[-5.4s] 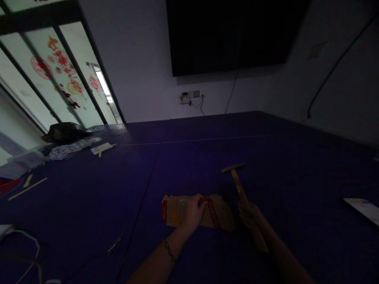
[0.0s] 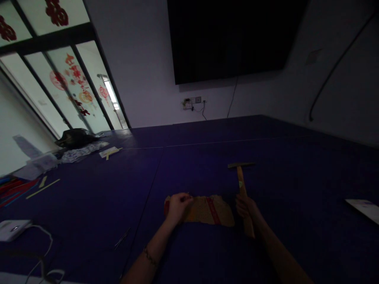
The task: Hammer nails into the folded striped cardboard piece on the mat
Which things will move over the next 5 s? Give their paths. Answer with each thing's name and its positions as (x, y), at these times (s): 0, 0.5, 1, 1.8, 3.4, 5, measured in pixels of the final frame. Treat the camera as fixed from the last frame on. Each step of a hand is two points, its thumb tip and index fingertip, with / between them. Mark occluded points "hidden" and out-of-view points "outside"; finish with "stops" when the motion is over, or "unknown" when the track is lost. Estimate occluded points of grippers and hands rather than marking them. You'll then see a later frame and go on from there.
wooden-handled hammer: (243, 193) (244, 194) (243, 194) hidden (216, 217) (227, 208)
small metal nail: (193, 199) (204, 202) stops
left hand: (191, 200)/(192, 201) (201, 203)/(202, 203) (203, 203)/(204, 203) (202, 207)/(203, 207) stops

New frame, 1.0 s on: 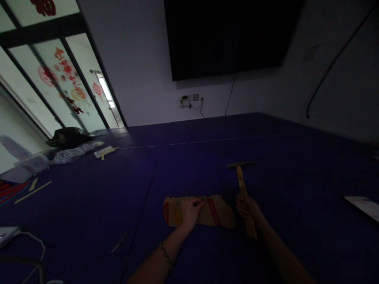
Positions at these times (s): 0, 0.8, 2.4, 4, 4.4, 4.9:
wooden-handled hammer: (243, 193) hidden (216, 218) (228, 209) (244, 191) (245, 193)
left hand: (203, 203)/(204, 203) (202, 207)/(203, 207) (201, 206)/(203, 206) (203, 207)/(204, 207) (203, 207)/(204, 205) (172, 201)/(176, 200)

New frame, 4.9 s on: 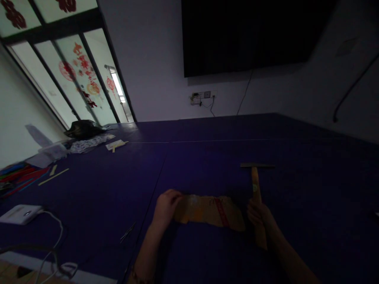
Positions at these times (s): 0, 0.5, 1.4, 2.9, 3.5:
left hand: (180, 197)/(183, 197) (122, 233)/(127, 234) unknown

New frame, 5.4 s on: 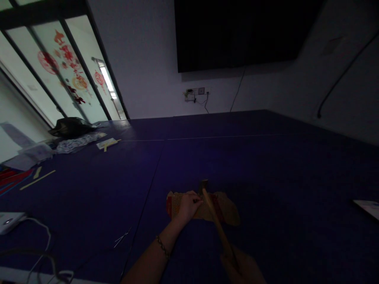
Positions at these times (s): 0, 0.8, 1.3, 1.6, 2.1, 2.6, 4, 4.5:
small metal nail: hidden hidden hidden hidden hidden hidden (105, 224) (179, 191)
left hand: (201, 202)/(204, 202) (201, 203)/(203, 203) (196, 196)/(199, 190) (149, 210)/(154, 211) (118, 235)/(123, 237) (127, 229)/(131, 231) (98, 233)/(104, 217) (176, 195)/(175, 190)

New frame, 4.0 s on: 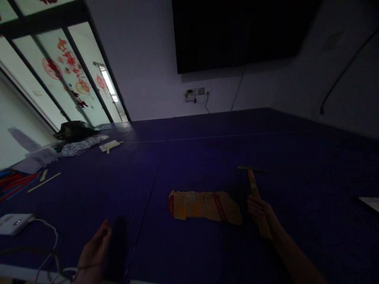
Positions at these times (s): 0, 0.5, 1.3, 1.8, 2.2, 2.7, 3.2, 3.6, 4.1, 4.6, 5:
wooden-handled hammer: (256, 195) (256, 196) (256, 195) (255, 196) (255, 196) (255, 196) (254, 195) (244, 203) (215, 219) (211, 223) (216, 217)
small metal nail: (109, 224) (181, 191) (200, 198) stops
left hand: (103, 233)/(108, 218) (178, 195)/(176, 190) (200, 200)/(200, 200) (198, 200)/(198, 199) (197, 199)/(197, 198) (196, 199)/(197, 199) (198, 202)/(197, 202) stops
right hand: (249, 198)/(259, 208) (248, 198)/(257, 207) (248, 198)/(258, 208) (249, 199)/(258, 208) (248, 198)/(258, 207) (248, 198)/(257, 207) (245, 198)/(254, 206) (237, 216)/(241, 223) (218, 251)/(216, 255) (215, 256)/(215, 259) (219, 250)/(219, 256)

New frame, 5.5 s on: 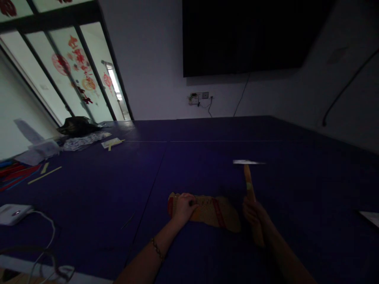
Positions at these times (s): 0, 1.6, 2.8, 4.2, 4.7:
small metal nail: hidden (127, 217) (192, 201) stops
left hand: (198, 207)/(197, 205) (124, 222)/(128, 225) (191, 203)/(192, 206) (190, 203)/(192, 205) (189, 203)/(190, 208)
right hand: (245, 198)/(249, 204) (247, 200)/(254, 208) (246, 200)/(255, 210) unknown

